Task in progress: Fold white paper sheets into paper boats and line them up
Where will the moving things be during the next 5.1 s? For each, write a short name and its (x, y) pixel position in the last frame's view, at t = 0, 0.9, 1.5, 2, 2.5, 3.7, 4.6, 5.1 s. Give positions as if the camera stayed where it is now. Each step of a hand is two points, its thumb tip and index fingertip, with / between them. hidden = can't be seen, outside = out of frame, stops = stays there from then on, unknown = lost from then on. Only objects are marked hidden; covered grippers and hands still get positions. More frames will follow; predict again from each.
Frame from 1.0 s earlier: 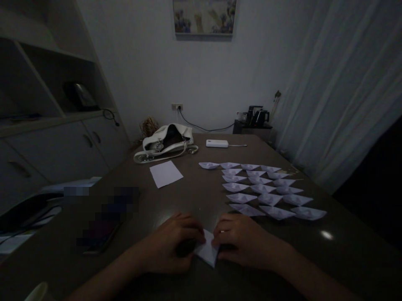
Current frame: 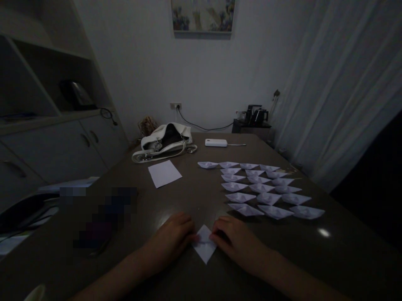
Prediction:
white paper folded into a boat: (205, 244) (204, 245) (204, 243) (203, 244) (204, 244) (205, 241) (206, 239) (206, 233)
left hand: (196, 234)/(192, 241) (191, 240)/(190, 243) (197, 236)/(189, 238) (193, 241)/(189, 238) (199, 242)/(194, 238) (199, 244)/(194, 252) (197, 244)/(205, 240) (204, 230)/(200, 244)
right hand: (213, 235)/(213, 240) (212, 234)/(212, 238) (212, 235)/(211, 231) (210, 236)/(202, 240) (214, 241)/(207, 232) (209, 239)/(208, 244) (205, 257)/(204, 240) (207, 219)/(209, 227)

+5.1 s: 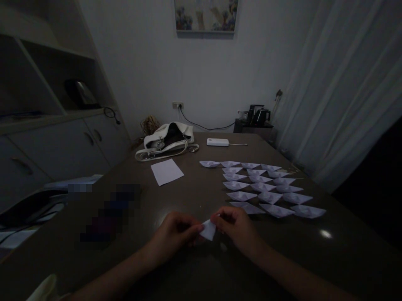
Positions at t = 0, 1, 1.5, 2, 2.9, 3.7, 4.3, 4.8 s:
white paper folded into a boat: (208, 230) (206, 238) (208, 233) (206, 220) (203, 225) (203, 233) (203, 210) (205, 219)
left hand: (206, 226)/(202, 240) (210, 233)/(207, 228) (209, 231)/(209, 225) (205, 221)/(207, 218) (206, 224)/(201, 226) (206, 232)/(205, 238) (192, 206)/(188, 211) (206, 236)/(205, 226)
right hand: (209, 217)/(211, 224) (204, 233)/(210, 220) (210, 231)/(211, 224) (212, 224)/(207, 222) (205, 235)/(214, 247) (208, 234)/(207, 234) (220, 209)/(220, 211) (217, 214)/(217, 217)

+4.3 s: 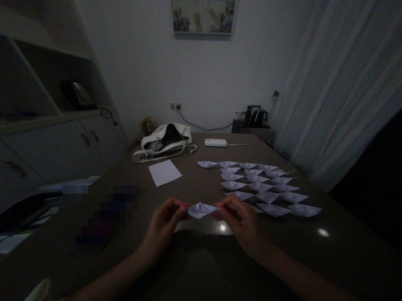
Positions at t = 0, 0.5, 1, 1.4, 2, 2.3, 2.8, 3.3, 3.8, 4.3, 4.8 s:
white paper folded into a boat: (201, 210) (202, 219) (201, 225) (201, 227) (204, 219) (203, 216) (201, 228) (201, 228) (202, 237) (202, 237) (200, 230)
left hand: (189, 206)/(186, 211) (203, 236)/(202, 226) (200, 227)/(196, 228) (202, 226)/(196, 218) (200, 217)/(198, 228) (195, 214)/(198, 230) (203, 230)/(202, 234) (204, 233)/(202, 228) (205, 244)/(201, 235) (203, 232)/(201, 235) (199, 233)/(205, 223)
right hand: (218, 209)/(218, 210) (214, 214)/(215, 217) (207, 228)/(207, 216) (203, 227)/(207, 238) (210, 217)/(215, 226) (211, 213)/(210, 223) (208, 218)/(205, 216) (204, 225)/(204, 217) (201, 240)/(203, 223) (205, 231)/(201, 218) (207, 221)/(204, 214)

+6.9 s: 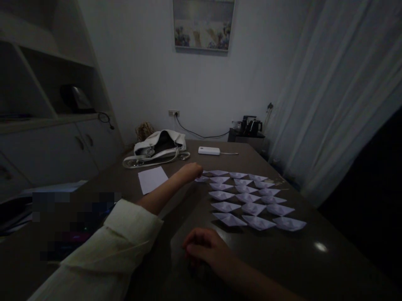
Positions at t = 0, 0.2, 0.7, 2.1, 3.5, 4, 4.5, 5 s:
white paper sheet: (152, 179) (152, 179) (154, 180) (193, 227) (183, 238) (181, 241) (181, 243) (186, 254)
left hand: (202, 178)/(203, 173) (192, 174)/(193, 169) (153, 192)/(156, 180) (199, 234)/(208, 215) (176, 211)/(180, 213) (186, 220)/(181, 231) (187, 223)/(184, 233) (191, 232)/(189, 239)
right hand: (184, 249)/(185, 249) (184, 250)/(184, 250) (184, 250)/(184, 251) (216, 200)/(200, 208) (215, 234)/(201, 243) (216, 242)/(200, 256) (208, 222)/(194, 214) (193, 228)/(192, 238)

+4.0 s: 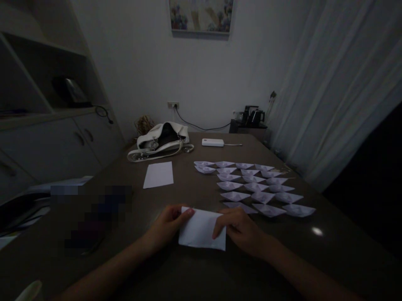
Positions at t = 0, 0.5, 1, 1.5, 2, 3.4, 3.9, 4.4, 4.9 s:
white paper sheet: (203, 229) (203, 231) (209, 241) (208, 244) (201, 238) (192, 243) (198, 242) (189, 238) (194, 245)
left hand: (199, 209)/(194, 220) (201, 212)/(197, 222) (205, 220)/(202, 227) (204, 220)/(198, 235) (195, 216)/(190, 231) (189, 226)/(184, 227) (188, 233)/(193, 232) (198, 216)/(195, 222) (202, 224)/(202, 232)
right hand: (229, 229)/(215, 242) (222, 210)/(207, 204) (206, 217)/(205, 226) (210, 218)/(215, 233) (225, 196)/(220, 199) (197, 250)/(192, 233) (203, 245)/(201, 228) (206, 234)/(204, 235) (201, 229)/(210, 235)

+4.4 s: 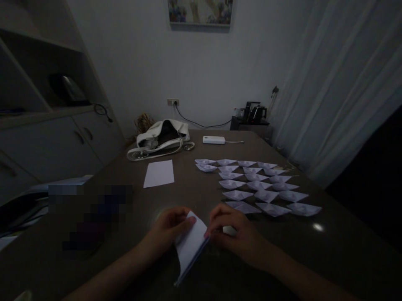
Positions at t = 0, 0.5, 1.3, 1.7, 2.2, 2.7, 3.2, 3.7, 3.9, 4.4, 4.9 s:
white paper sheet: (190, 244) (197, 250) (194, 238) (195, 229) (197, 222) (196, 239) (204, 246) (206, 242) (201, 247) (205, 258) (207, 262)
left hand: (200, 217)/(196, 222) (204, 225)/(205, 232) (199, 216)/(198, 221) (194, 211)/(196, 215) (193, 207)/(196, 205) (204, 225)/(202, 216) (209, 239)/(204, 220) (203, 228)/(202, 219) (195, 231)/(198, 222) (196, 238)/(197, 228) (198, 252)/(205, 252)
right hand: (208, 236)/(206, 237) (203, 230)/(213, 236) (201, 224)/(205, 243) (195, 232)/(200, 256) (200, 229)/(204, 249) (209, 216)/(205, 216) (206, 220)/(205, 218) (211, 223)/(208, 226) (213, 225)/(209, 234) (213, 242)/(207, 239) (212, 241)/(207, 243)

